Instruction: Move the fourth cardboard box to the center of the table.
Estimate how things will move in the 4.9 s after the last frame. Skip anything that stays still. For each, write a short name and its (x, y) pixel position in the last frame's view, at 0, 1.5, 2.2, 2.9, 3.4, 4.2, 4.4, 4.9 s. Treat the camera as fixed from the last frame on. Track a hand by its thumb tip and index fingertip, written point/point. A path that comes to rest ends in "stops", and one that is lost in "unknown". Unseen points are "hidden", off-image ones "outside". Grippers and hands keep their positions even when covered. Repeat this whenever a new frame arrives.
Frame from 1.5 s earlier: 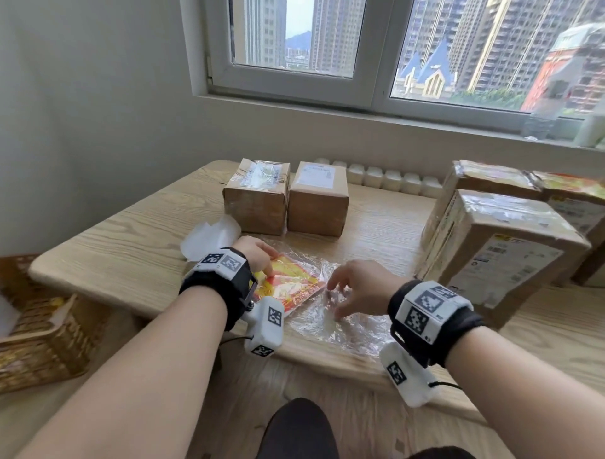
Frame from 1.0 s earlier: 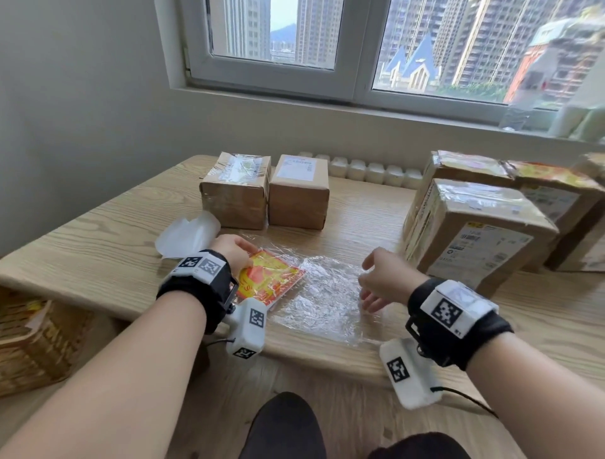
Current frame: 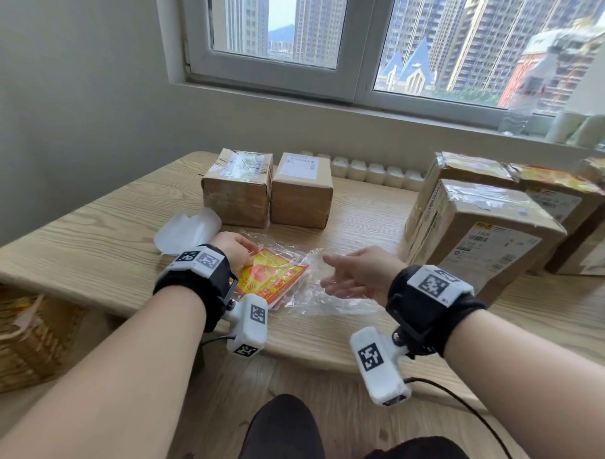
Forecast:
right hand: (323, 263)/(325, 275) (303, 258)/(296, 260) (300, 265)/(293, 264) (310, 257)/(302, 262) (318, 275)/(310, 274) (332, 281)/(334, 284) (336, 282)/(336, 282) (334, 285)/(331, 287)

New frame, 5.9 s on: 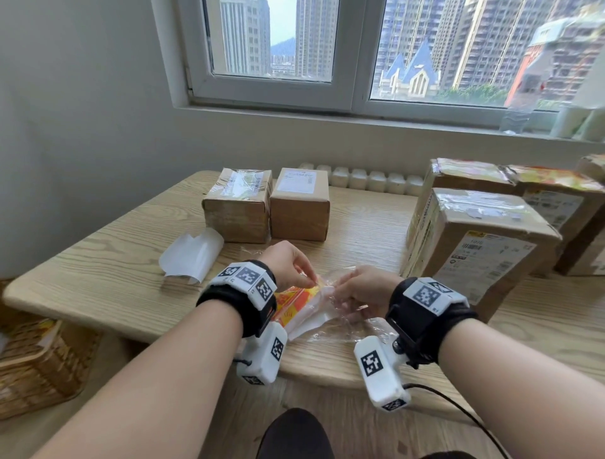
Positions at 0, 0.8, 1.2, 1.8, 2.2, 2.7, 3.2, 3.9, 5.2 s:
clear plastic bag of stickers: (317, 308) (317, 305) (309, 298) (312, 297) (311, 290) (311, 288) (308, 293) stops
yellow and red fragile sticker: hidden hidden (315, 292) (330, 287) (338, 289) (385, 216) (384, 174) (359, 192) (314, 197)
white sticker backing paper: hidden hidden hidden hidden hidden hidden hidden (343, 183) (205, 236)
left hand: (318, 285)/(317, 283) (315, 285)/(316, 282) (296, 272)/(299, 269) (291, 294)/(309, 274) (294, 292)/(309, 275) (289, 304)/(305, 275) (357, 198)/(359, 221) (347, 201)/(355, 199) (182, 234)/(182, 233)
right hand: (338, 306)/(333, 305) (338, 311)/(335, 311) (331, 304)/(334, 308) (347, 294)/(346, 297) (348, 272)/(347, 282) (388, 212)/(384, 233) (394, 191)/(380, 175) (386, 196)/(370, 186) (344, 189)/(329, 174)

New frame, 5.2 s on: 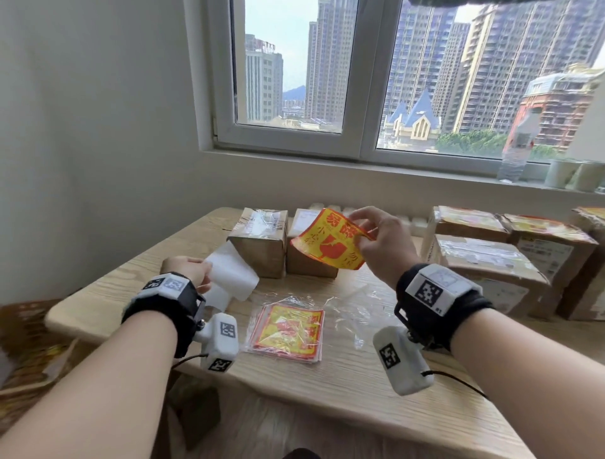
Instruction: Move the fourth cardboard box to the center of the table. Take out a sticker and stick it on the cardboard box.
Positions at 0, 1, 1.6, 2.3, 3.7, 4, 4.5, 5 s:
tall taped cardboard box: (487, 274) (487, 274) (487, 274) (487, 274) (487, 274) (487, 274) (459, 294) (430, 211)
yellow and red fragile sticker: (330, 239) (385, 225) (490, 228) (485, 249) (474, 254) (484, 254) (449, 240) (423, 164)
white sticker backing paper: (230, 271) hidden (240, 282) stops
left hand: (209, 268)/(207, 267) (357, 230)/(363, 217) (462, 241)/(455, 214) (464, 256)/(453, 233) (454, 246)/(436, 224) (471, 258)/(444, 252) (416, 283)/(403, 238) (400, 204)/(389, 174)
right hand: (356, 234)/(344, 221) (412, 222)/(417, 179) (518, 247)/(520, 229) (513, 251)/(508, 240) (510, 249)/(510, 241) (531, 243)/(512, 280) (495, 241)/(477, 271) (483, 171)/(458, 192)

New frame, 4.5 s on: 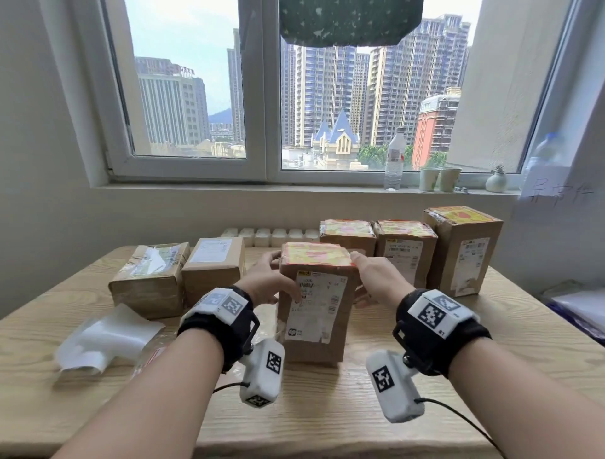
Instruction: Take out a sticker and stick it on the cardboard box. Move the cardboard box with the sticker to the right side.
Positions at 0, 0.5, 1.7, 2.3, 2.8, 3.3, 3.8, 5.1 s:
tall taped cardboard box: (317, 303) (287, 240) (291, 257) stops
small cardboard box with white label: (214, 268) (214, 268) (214, 268) (214, 268) (209, 261) (214, 258) (191, 212) (352, 281)
yellow and red fragile sticker: (317, 254) (285, 189) (291, 224) stops
left hand: (295, 298)/(286, 255) (268, 227)/(265, 198) (275, 255)/(272, 225) (199, 252)/(205, 238) (197, 258)/(194, 246) (205, 265)/(205, 265) (187, 245)/(173, 223) (332, 295)/(333, 270)
right hand: (350, 249)/(341, 278) (333, 190)/(320, 209) (338, 230)/(326, 226) (263, 235)/(253, 234) (223, 263)/(237, 254) (227, 257)/(232, 263) (223, 243)/(234, 227) (352, 270)/(357, 264)

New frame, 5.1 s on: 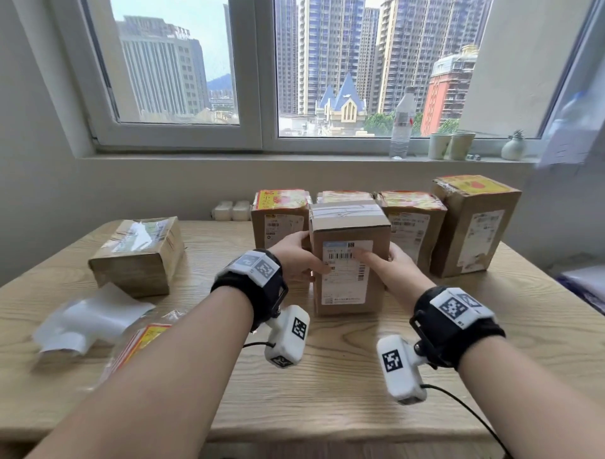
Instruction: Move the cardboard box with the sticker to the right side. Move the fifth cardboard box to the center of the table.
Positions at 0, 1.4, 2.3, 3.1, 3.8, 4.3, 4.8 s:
clear plastic bag of stickers: (144, 343) (144, 343) (168, 352) (158, 350) (157, 350) (157, 349) (161, 357)
yellow and red fragile sticker: hidden hidden hidden hidden (175, 349) (189, 334) (229, 318)
left hand: (328, 274)/(330, 248) (280, 245)/(287, 231) (140, 341)/(154, 316) (141, 350)/(156, 315) (139, 342)/(155, 317) (138, 345)/(154, 319) (155, 348)/(171, 318)
right hand: (350, 248)/(356, 240) (352, 224)/(345, 218) (223, 345)/(225, 336) (213, 323)/(218, 324) (205, 335)/(210, 312) (226, 310)/(231, 297) (243, 282)/(239, 292)

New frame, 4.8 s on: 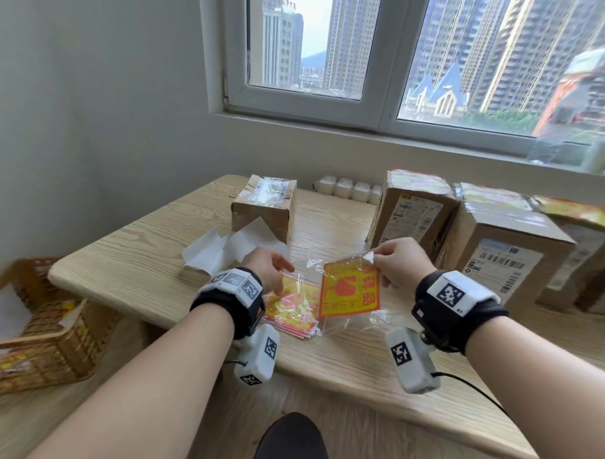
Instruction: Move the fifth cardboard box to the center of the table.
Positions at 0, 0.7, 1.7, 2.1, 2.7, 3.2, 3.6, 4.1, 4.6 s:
clear plastic bag of stickers: (312, 303) (366, 307) stops
yellow and red fragile sticker: (351, 287) (420, 238) (403, 242) (406, 253) (404, 250) (406, 238) (409, 231) (403, 227) (379, 210)
white sticker backing paper: hidden hidden hidden hidden (399, 239) (397, 229) (400, 215) (372, 223) (277, 207)
left hand: (278, 294)/(293, 272) (349, 215)/(351, 224) (386, 224)/(386, 226) (399, 225)/(405, 226) (399, 234)/(401, 233) (381, 220)/(385, 218) (399, 231)/(399, 214) (373, 218)/(373, 202) (266, 204)/(266, 190)
right hand: (371, 256)/(366, 265) (448, 196)/(444, 196) (409, 223)/(410, 213) (402, 231)/(399, 226) (408, 229)/(407, 231) (422, 212)/(405, 234) (402, 228)/(407, 229) (410, 223)/(408, 227) (398, 202)/(397, 208)

